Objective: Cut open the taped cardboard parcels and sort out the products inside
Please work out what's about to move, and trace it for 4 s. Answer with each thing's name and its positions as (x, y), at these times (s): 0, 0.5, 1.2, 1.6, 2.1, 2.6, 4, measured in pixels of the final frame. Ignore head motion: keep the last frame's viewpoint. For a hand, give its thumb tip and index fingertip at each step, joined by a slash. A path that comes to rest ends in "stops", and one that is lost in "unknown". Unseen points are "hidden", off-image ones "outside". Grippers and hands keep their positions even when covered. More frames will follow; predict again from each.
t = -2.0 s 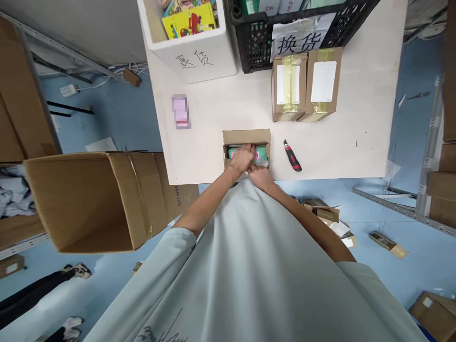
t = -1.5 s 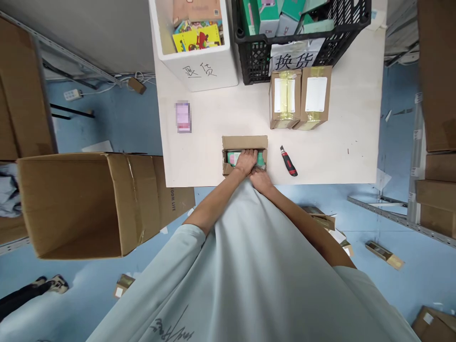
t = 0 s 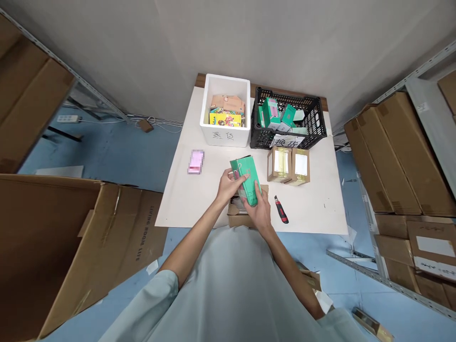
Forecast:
green and pink product box: (247, 180) (257, 182) (253, 180) (254, 181) (257, 183) (252, 179) (275, 148)
left hand: (250, 175)/(238, 169) (251, 177)/(254, 175) (256, 176)/(243, 164) (257, 176)/(247, 167) (250, 172)/(252, 168) (252, 172)/(241, 164) (288, 147)/(280, 143)
right hand: (244, 198)/(254, 181) (266, 198)/(260, 195) (254, 199)/(264, 185) (254, 195)/(262, 183) (269, 194)/(267, 195) (265, 192)/(270, 182) (296, 149)/(293, 147)

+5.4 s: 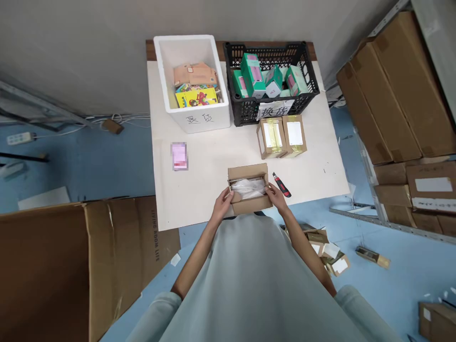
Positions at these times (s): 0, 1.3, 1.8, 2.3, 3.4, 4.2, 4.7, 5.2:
open cardboard box with padding: (249, 188) (347, 264) hidden hidden hidden hidden hidden hidden
taped cardboard parcel with labels: (271, 137) (271, 137) (271, 137) (271, 137) (271, 137) (257, 169) (251, 186) (250, 184)
left hand: (234, 189)/(231, 187) (320, 231)/(317, 220) (290, 211)/(286, 204) (250, 191)/(249, 185) (266, 131)/(266, 123) (244, 164)/(243, 161) (237, 202)/(230, 186) (235, 197)/(236, 189)
right hand: (264, 187)/(265, 184) (344, 265)/(333, 256) (312, 220)/(304, 215) (278, 175)/(276, 176) (271, 150)/(270, 159) (274, 174)/(272, 177) (272, 192)/(270, 185) (270, 186)/(266, 182)

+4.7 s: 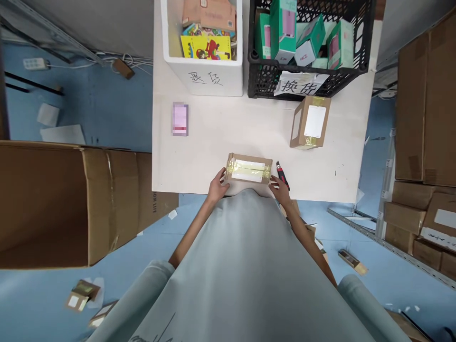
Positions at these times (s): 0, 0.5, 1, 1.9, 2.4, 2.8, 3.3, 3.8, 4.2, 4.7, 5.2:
taped cardboard parcel with labels: (249, 171) (247, 169) (248, 171) (249, 173) (248, 170) (261, 167) (262, 166) (248, 168) (232, 168) (249, 169) (249, 177)
left hand: (229, 184)/(225, 166) (227, 180)/(231, 171) (223, 178)/(226, 172) (226, 171)/(226, 171) (231, 178)/(226, 171) (249, 181)/(249, 170) (255, 185)/(253, 165) (236, 181)/(235, 168) (211, 181)/(211, 171) (229, 176)/(223, 176) (230, 185)/(230, 181)
right hand: (268, 183)/(269, 175) (266, 178)/(265, 172) (270, 179)/(267, 177) (269, 173)/(269, 169) (268, 174)/(269, 171) (284, 171)/(283, 171) (284, 170)/(283, 172) (268, 171)/(268, 174) (231, 178)/(236, 182) (268, 171)/(268, 175) (270, 184)/(269, 186)

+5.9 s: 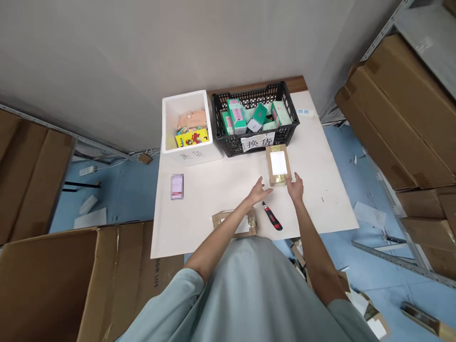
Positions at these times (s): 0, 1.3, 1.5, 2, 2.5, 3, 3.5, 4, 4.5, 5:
taped cardboard parcel with labels: (279, 165) (254, 165) stops
red and black utility knife: (271, 216) (265, 221) (258, 217) (219, 229) (231, 227) (256, 226) (266, 225) (262, 228) (257, 226) (256, 230)
left hand: (276, 189)/(263, 176) (219, 228)/(218, 218) (221, 229)/(222, 220) (221, 230)/(224, 220) (222, 229)/(225, 219) (222, 229)/(224, 220) (221, 228)/(223, 219) (224, 228)/(222, 222) (254, 221)/(258, 212) (253, 221)/(257, 211)
right hand: (287, 176)/(292, 173) (267, 214)/(269, 214) (260, 212)/(263, 212) (229, 229)/(229, 223) (236, 226)/(239, 222) (260, 225)/(259, 222) (272, 226)/(266, 222) (265, 232)/(265, 224) (260, 228)/(261, 222) (262, 236)/(263, 233)

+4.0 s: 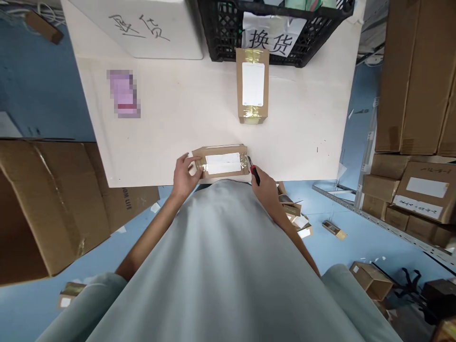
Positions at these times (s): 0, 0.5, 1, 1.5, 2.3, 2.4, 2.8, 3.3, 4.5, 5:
taped cardboard parcel with labels: (222, 161) (220, 159) (220, 162) (220, 161) (219, 164) (221, 165) (220, 165) (171, 156) (187, 152) (183, 155)
red and black utility knife: (254, 172) (250, 169) (249, 174) (247, 171) (244, 181) (244, 179) (244, 172) (219, 164) (209, 153) (211, 173)
left hand: (204, 166)/(201, 158) (242, 163)/(247, 153) (241, 162)/(247, 152) (241, 163)/(247, 152) (203, 154)/(207, 147) (202, 157)/(205, 148) (208, 185)/(200, 142) (205, 176)/(190, 135) (211, 154)/(213, 139) (193, 151)/(197, 138)
right hand: (255, 176)/(253, 167) (249, 172)/(250, 164) (251, 180)/(251, 176) (248, 173)/(250, 170) (249, 186)/(251, 182) (249, 183)/(251, 178) (246, 176)/(250, 173) (222, 166)/(227, 161) (208, 166)/(218, 156) (217, 179)/(223, 171)

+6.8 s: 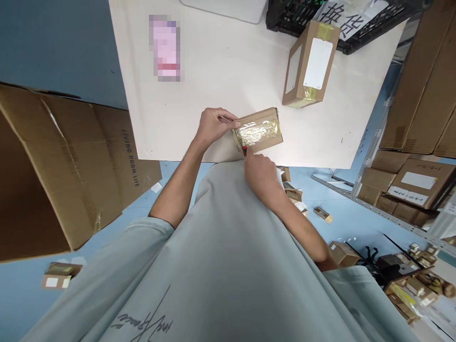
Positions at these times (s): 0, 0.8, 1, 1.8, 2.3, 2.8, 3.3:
taped cardboard parcel with labels: (258, 131) (258, 130) (260, 133) (279, 134) (292, 130) (279, 127) (302, 126)
red and black utility knife: (245, 150) (244, 144) (246, 148) (293, 138) (317, 140) (301, 139) (316, 141)
left hand: (243, 125)/(237, 121) (242, 126)/(238, 122) (245, 129)/(240, 125) (271, 120)/(268, 117) (270, 130)/(264, 124) (265, 128)/(261, 124) (306, 135)/(302, 127)
right hand: (250, 163)/(249, 152) (248, 151)/(247, 143) (257, 159)/(250, 156) (289, 143)/(288, 137) (309, 137)/(311, 141) (295, 134)/(297, 139) (313, 132)/(309, 138)

